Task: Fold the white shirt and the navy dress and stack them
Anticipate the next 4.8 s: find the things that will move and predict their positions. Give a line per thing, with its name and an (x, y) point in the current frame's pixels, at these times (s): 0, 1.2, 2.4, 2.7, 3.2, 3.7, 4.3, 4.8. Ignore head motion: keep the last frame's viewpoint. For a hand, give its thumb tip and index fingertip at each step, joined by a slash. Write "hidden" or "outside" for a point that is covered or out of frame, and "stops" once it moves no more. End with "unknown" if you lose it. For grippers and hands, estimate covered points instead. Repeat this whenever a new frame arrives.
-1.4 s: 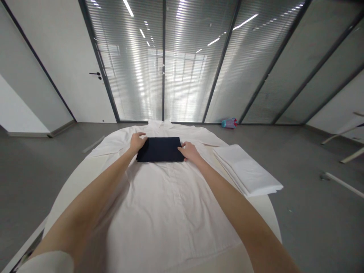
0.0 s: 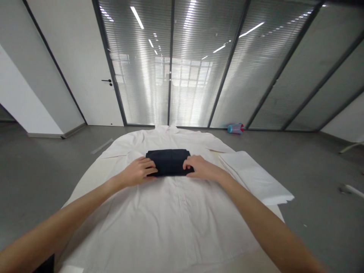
folded navy dress: (168, 162) (169, 163) (169, 161) (169, 162) (169, 161) (169, 158) (178, 154) (261, 163)
left hand: (156, 171)/(158, 168) (153, 158)/(151, 153) (152, 159)/(151, 153) (152, 159)/(151, 153) (152, 158)/(150, 153) (156, 161)/(155, 151) (161, 151)/(161, 146) (232, 145)/(227, 140)
right hand: (187, 169)/(184, 167) (187, 156)/(191, 158) (184, 155)/(186, 150) (184, 155)/(186, 150) (184, 155)/(186, 150) (186, 154)/(189, 148) (196, 153)/(196, 144) (279, 174)/(274, 169)

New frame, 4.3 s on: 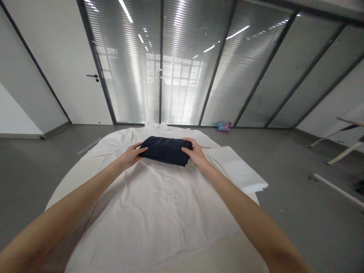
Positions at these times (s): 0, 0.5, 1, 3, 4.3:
folded navy dress: (166, 150) (239, 155) (236, 162) (239, 164) (239, 164)
left hand: (149, 148)/(149, 143) (217, 141)/(212, 136) (216, 149)/(212, 144) (138, 148)/(133, 143) (109, 195)/(116, 182)
right hand: (183, 148)/(183, 140) (254, 165)/(252, 161) (248, 173)/(246, 169) (182, 149)/(184, 144) (184, 176)/(185, 164)

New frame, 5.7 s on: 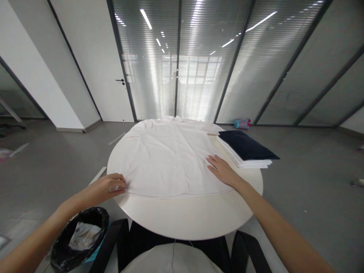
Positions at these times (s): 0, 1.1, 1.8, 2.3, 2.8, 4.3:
left hand: (124, 189)/(127, 192) (115, 191)/(119, 189) (139, 151)/(135, 149) (142, 147)/(133, 148) (140, 151)/(133, 153) (123, 188)/(129, 174)
right hand: (208, 166)/(206, 159) (209, 167)/(205, 160) (201, 156)/(198, 153) (201, 160)/(198, 156) (201, 160)/(197, 157) (203, 160)/(202, 153)

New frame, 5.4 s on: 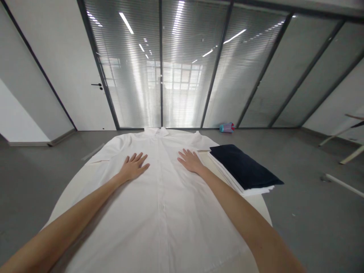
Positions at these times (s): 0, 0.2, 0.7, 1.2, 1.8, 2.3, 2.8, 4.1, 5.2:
left hand: (148, 165)/(146, 156) (147, 165)/(146, 155) (146, 164)/(146, 156) (145, 165)/(145, 158) (158, 182)/(163, 171) (158, 181)/(163, 170) (158, 181)/(162, 171) (162, 141)/(161, 139) (161, 139)/(156, 135)

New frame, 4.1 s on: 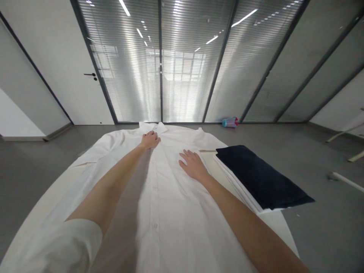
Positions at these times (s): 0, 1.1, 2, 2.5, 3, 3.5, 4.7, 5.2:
left hand: (160, 139)/(158, 137) (159, 137)/(153, 131) (147, 125)/(146, 126) (140, 126)/(139, 127) (136, 127)/(134, 130) (138, 124)/(135, 127) (146, 136)/(149, 127) (147, 129)/(149, 131)
right hand: (180, 161)/(180, 154) (180, 161)/(180, 154) (179, 161)/(180, 154) (173, 142)/(169, 138) (167, 122)/(162, 119) (165, 123)/(166, 123) (159, 125)/(162, 127) (167, 123)/(166, 121)

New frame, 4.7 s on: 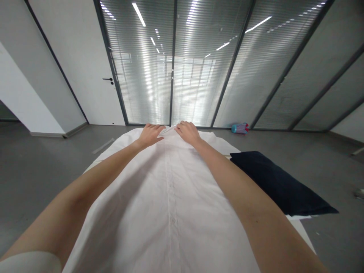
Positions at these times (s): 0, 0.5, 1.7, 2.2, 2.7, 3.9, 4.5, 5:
left hand: (162, 137)/(165, 130) (164, 131)/(165, 133) (181, 146)/(179, 141) (164, 155)/(163, 154) (151, 158)/(151, 158) stops
right hand: (175, 128)/(177, 130) (183, 126)/(181, 124) (185, 168)/(182, 169) (206, 145)/(201, 145) (221, 148)/(224, 145) unknown

